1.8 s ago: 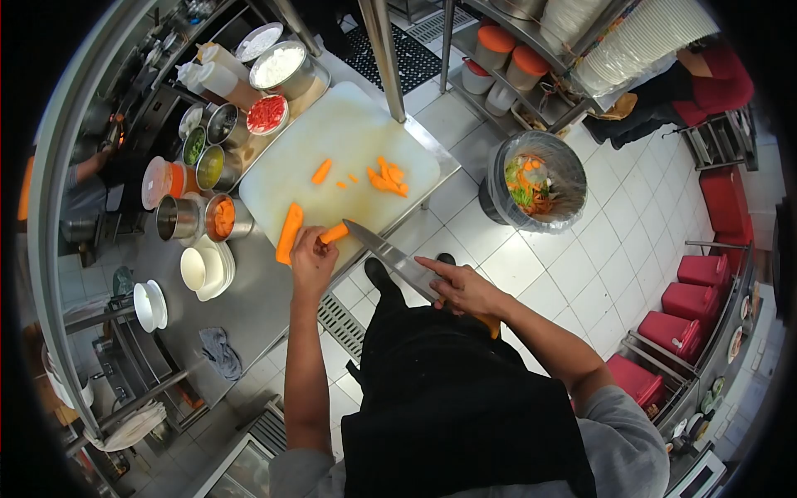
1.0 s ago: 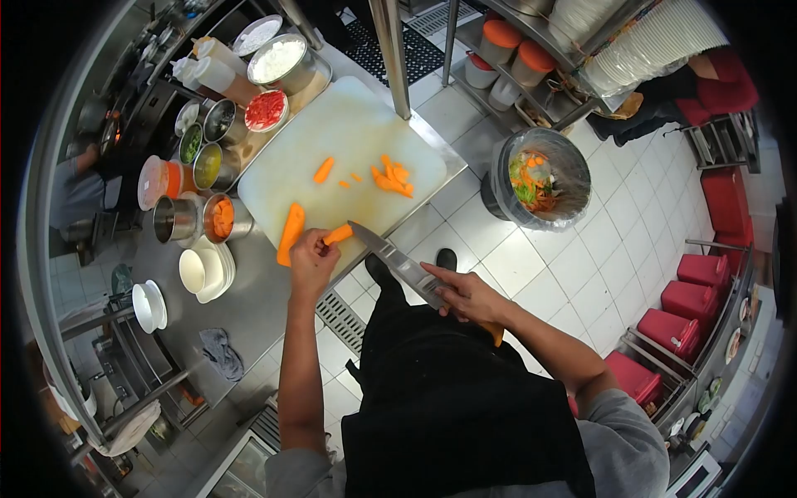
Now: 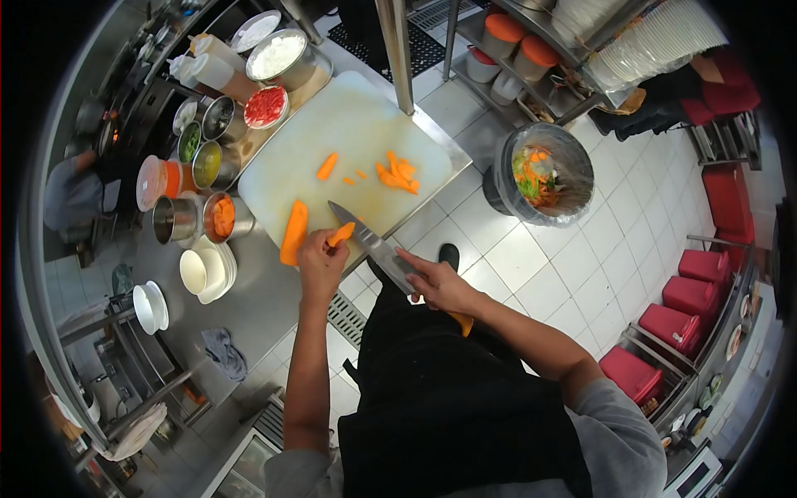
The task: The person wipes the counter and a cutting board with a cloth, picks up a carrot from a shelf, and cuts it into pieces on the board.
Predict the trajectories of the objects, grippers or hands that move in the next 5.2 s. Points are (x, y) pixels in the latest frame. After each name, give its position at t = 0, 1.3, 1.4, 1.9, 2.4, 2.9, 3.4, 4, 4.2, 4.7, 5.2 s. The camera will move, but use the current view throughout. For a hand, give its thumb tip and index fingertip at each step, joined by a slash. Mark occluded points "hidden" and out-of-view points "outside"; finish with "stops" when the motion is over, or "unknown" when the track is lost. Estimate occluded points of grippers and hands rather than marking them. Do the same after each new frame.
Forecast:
chef's knife with orange handle: (396, 266) (420, 272) (420, 273) (411, 277) (434, 269) (439, 284) (465, 271) (488, 258) (476, 260) (474, 268) (424, 256)
short peeled carrot piece: (340, 234) (341, 231) (340, 232) (339, 232) (342, 230) (345, 230) (333, 233) (341, 231) (345, 225) (343, 208) (345, 216)
left hand: (341, 240)/(336, 231) (341, 238)/(336, 232) (340, 238)/(336, 232) (341, 237)/(336, 231) (336, 234)/(333, 226) (360, 226)/(357, 221) (386, 188)/(385, 189) (342, 227)/(313, 227) (346, 213)/(312, 200) (346, 212)/(333, 204) (345, 218)/(337, 210)
right hand: (413, 276)/(400, 245) (441, 283)/(427, 252) (442, 284)/(428, 254) (432, 288)/(417, 258) (452, 281)/(438, 255) (467, 302)/(456, 279) (486, 289)/(480, 269) (508, 279)/(504, 260) (498, 280)/(494, 259) (494, 286)/(489, 264) (443, 275)/(434, 247)

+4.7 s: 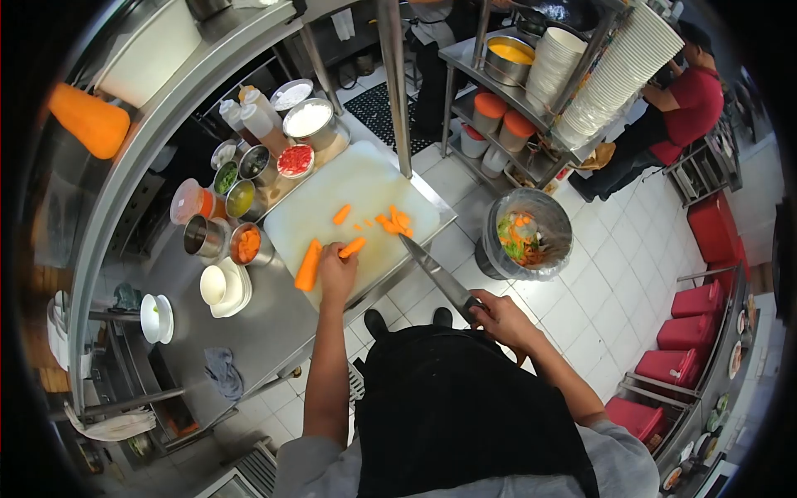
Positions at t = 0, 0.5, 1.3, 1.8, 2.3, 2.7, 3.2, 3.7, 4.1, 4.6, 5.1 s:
chef's knife with orange handle: (456, 294) (415, 286) (411, 280) (411, 281) (413, 282) (410, 276) (409, 287) (421, 288) (420, 293) (418, 295) (410, 293)
right hand: (473, 307)/(469, 292) (430, 303)/(423, 280) (432, 293)/(421, 273) (431, 296)/(418, 275) (437, 298)/(419, 272) (429, 286)/(417, 267) (430, 306)/(418, 280) (439, 292)/(424, 274) (436, 295)/(424, 280) (433, 297)/(421, 285) (426, 292)/(413, 282)

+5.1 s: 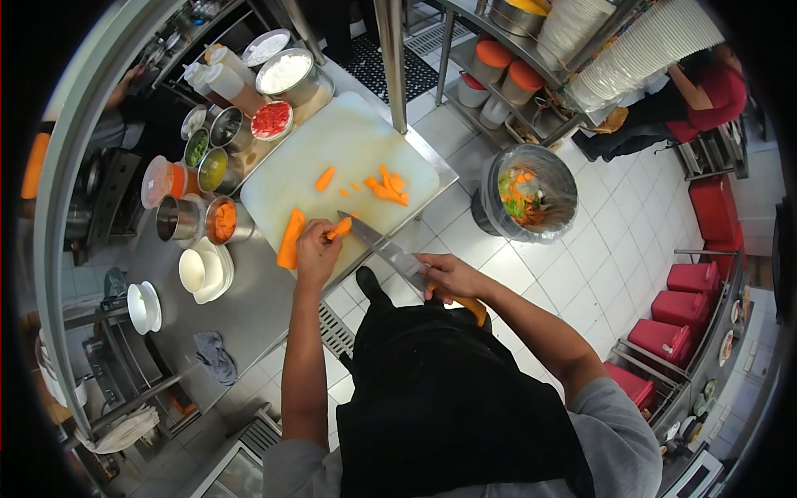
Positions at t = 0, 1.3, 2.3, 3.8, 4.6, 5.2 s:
chef's knife with orange handle: (407, 266) (461, 259) (437, 274) (416, 271) (414, 277) (409, 277)
left hand: (338, 234)/(335, 225) (343, 229)/(340, 204) (327, 236)/(323, 224) (337, 234)/(333, 222) (343, 240)/(338, 227) (344, 240)/(339, 228)
right hand: (425, 266)/(410, 253) (483, 276)/(471, 252) (462, 289)/(451, 265) (438, 288)/(427, 269) (434, 283)/(418, 256) (428, 286)/(415, 261)

